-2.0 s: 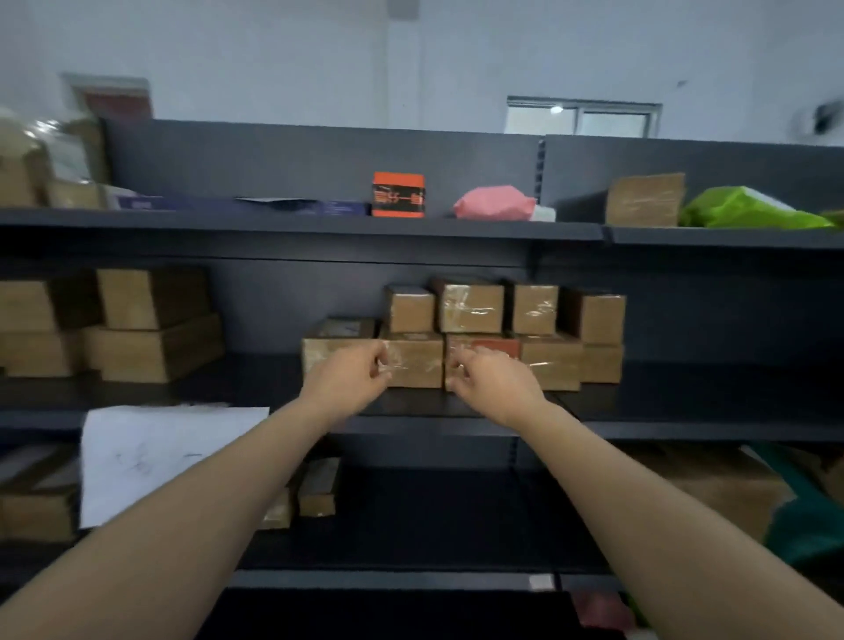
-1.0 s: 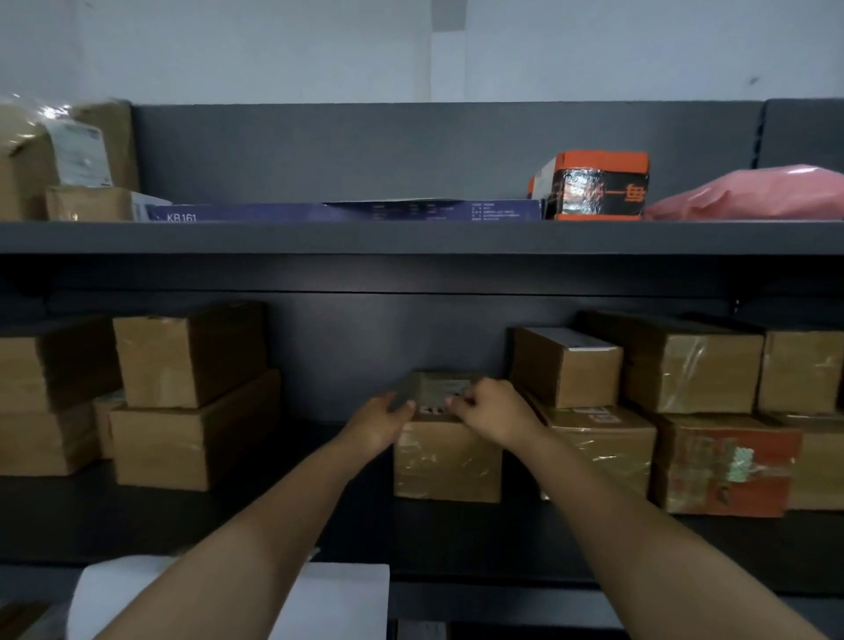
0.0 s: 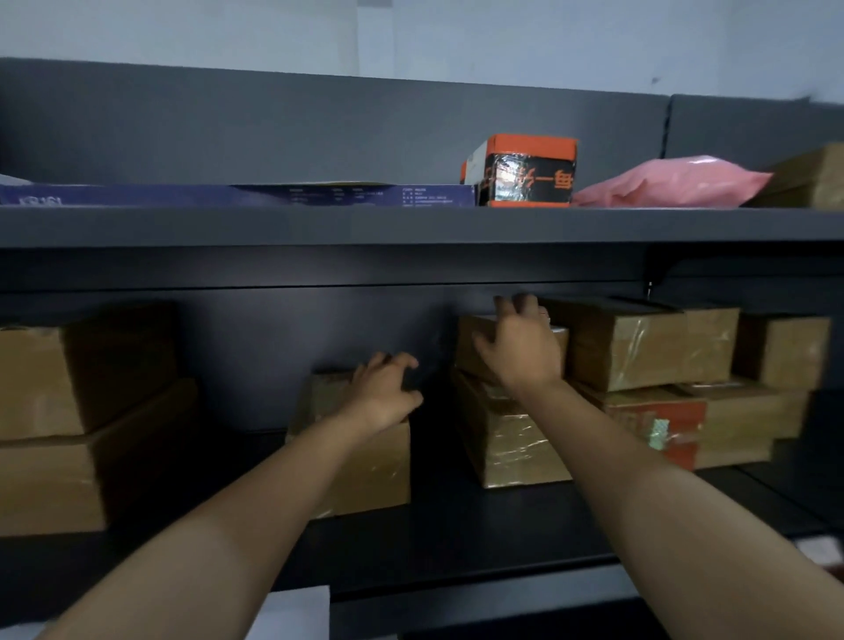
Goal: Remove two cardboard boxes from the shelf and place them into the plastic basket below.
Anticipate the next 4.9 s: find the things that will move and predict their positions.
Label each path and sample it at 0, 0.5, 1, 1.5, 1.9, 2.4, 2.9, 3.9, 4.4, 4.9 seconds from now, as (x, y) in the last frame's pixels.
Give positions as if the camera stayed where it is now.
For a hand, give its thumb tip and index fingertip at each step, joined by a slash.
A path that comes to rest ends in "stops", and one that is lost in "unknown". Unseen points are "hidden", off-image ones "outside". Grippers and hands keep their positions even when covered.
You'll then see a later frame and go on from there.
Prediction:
cardboard box with black scribble on label: (359, 455) (359, 455) (359, 455) (347, 445) (310, 453) (337, 498) outside outside outside outside
small cardboard box: (494, 348) (487, 359) (483, 337) (414, 355) (416, 368) (534, 343) outside outside outside outside
left hand: (416, 391)/(414, 357) (476, 333)/(460, 352) (471, 341)/(470, 332) (325, 393)/(290, 379) (290, 421)/(310, 438) (334, 434)/(366, 428) outside outside unknown
right hand: (479, 328)/(499, 298) (500, 318)/(502, 325) (508, 336)/(498, 332) (425, 331)/(425, 346) (425, 356)/(439, 377) (566, 358)/(546, 367) outside outside outside outside

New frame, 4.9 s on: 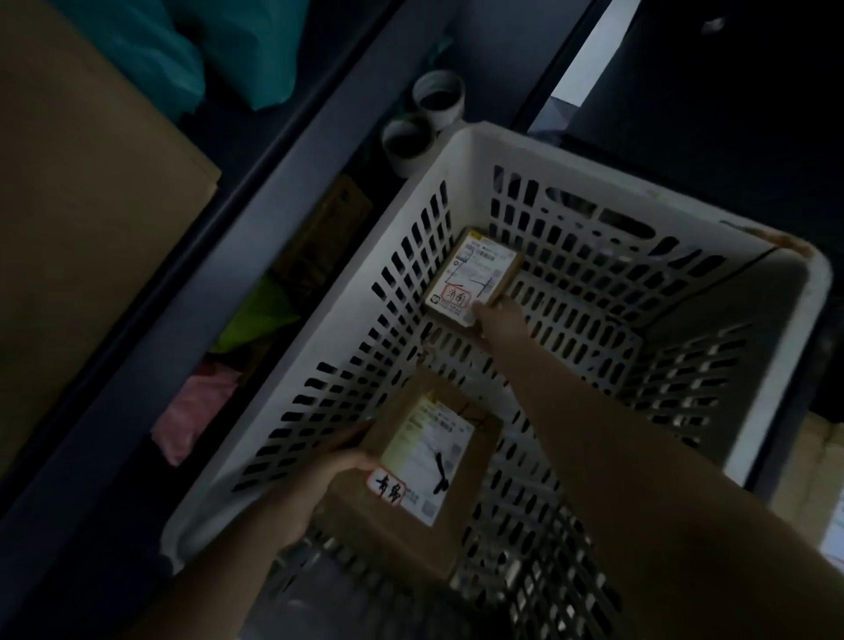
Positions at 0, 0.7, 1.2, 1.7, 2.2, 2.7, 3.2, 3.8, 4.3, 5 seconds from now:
cardboard box with black scribble on label: (413, 472) (522, 617) hidden outside outside outside hidden hidden hidden hidden
left hand: (390, 474)/(393, 423) (450, 579)/(465, 522) unknown
right hand: (474, 308)/(482, 296) (620, 455)/(680, 423) unknown

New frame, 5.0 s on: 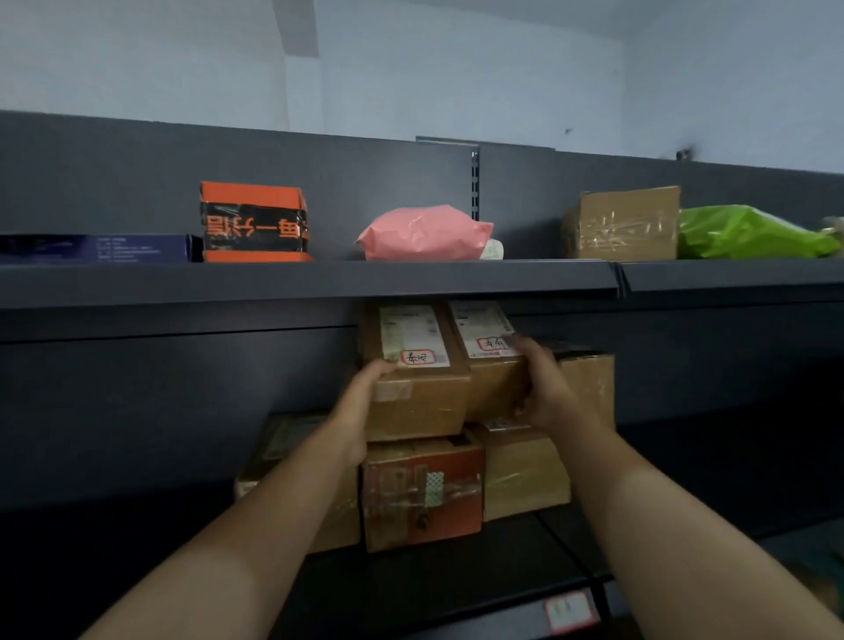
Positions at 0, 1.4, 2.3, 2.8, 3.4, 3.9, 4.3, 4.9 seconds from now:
medium taped cardboard box: (413, 372) outside outside outside outside outside outside outside
narrow cardboard box: (491, 359) outside outside outside outside outside stops
left hand: (402, 362)/(412, 381) outside outside outside outside outside outside outside
right hand: (503, 340)/(514, 345) outside outside outside outside outside outside outside

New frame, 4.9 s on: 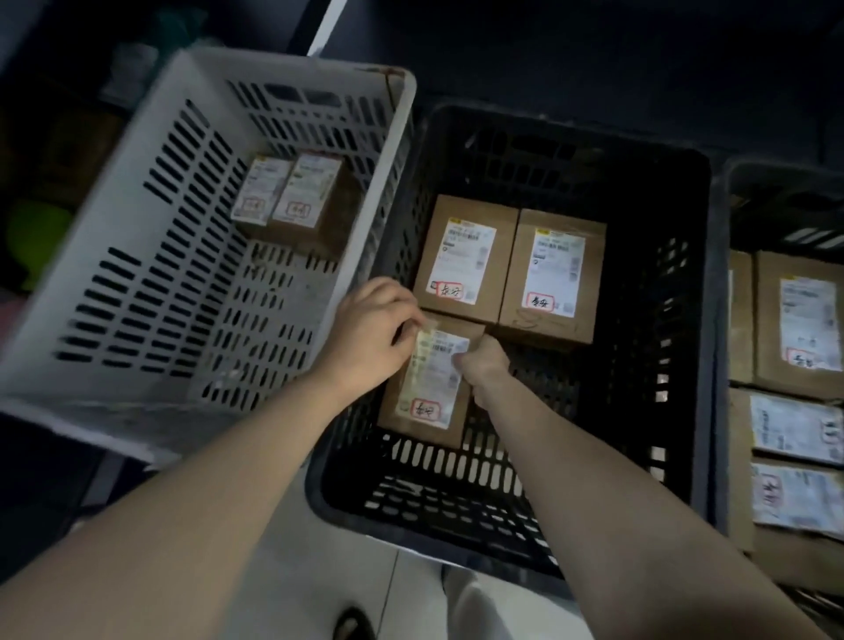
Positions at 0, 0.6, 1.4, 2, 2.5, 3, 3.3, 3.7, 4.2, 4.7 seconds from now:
left hand: (410, 326)/(416, 323) outside unknown
right hand: (453, 357)/(457, 351) (119, 358)/(132, 286) unknown

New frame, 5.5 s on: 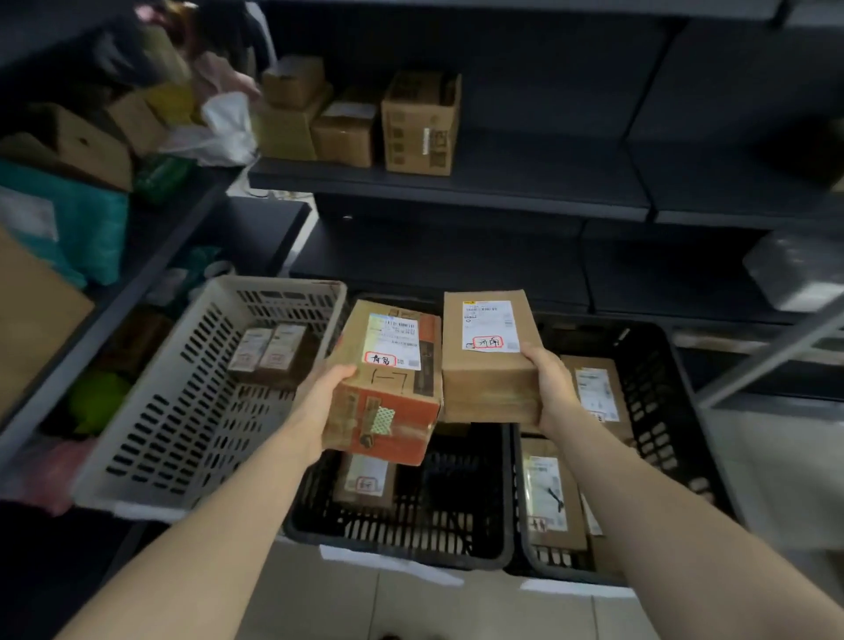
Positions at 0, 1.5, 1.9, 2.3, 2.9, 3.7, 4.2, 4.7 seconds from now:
orange and brown cardboard box: (385, 381) (123, 405) (119, 404) (112, 411) (81, 413) (77, 435) (332, 426) (666, 485)
wide plain cardboard box: (491, 356) (210, 394) (207, 384) (201, 391) (192, 398) (165, 435) (131, 483) hidden
left hand: (355, 365)/(354, 364) (163, 428)/(149, 407) (166, 420)/(153, 402) (160, 431)/(149, 410) (132, 431)/(114, 412) (147, 438)/(142, 404) (314, 369)/(308, 344) (631, 479)/(614, 444)
right hand: (521, 343)/(523, 347) (260, 410)/(299, 406) (249, 408)/(291, 400) (237, 417)/(279, 401) (214, 429)/(240, 420) (220, 418)/(223, 430) (408, 390)/(390, 403) (670, 489)/(665, 485)

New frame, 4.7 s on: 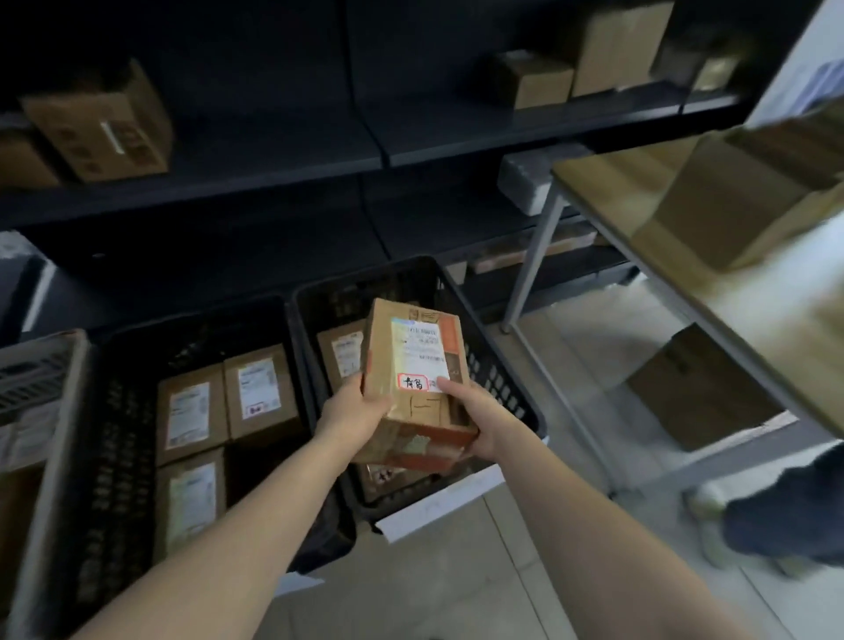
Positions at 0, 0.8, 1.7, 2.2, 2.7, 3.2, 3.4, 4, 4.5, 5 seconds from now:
orange and brown cardboard box: (415, 383) (448, 394) (451, 392) (453, 392) (451, 390) (449, 383) (432, 354) (346, 331) (339, 326) (339, 326)
left hand: (390, 392)/(377, 369) (437, 429)/(425, 402) (399, 408)/(391, 401) (456, 410)/(442, 405) (443, 432)/(423, 404) (441, 416)/(426, 392) (417, 385)/(398, 367) (347, 376)/(352, 341) (327, 365)/(325, 349) outside
right hand: (433, 385)/(437, 384) (456, 390)/(475, 369) (449, 385)/(454, 363) (462, 404)/(479, 373) (464, 394)/(475, 356) (460, 383)/(474, 348) (443, 363)/(456, 331) (384, 351)/(391, 334) (363, 344)/(354, 322) outside

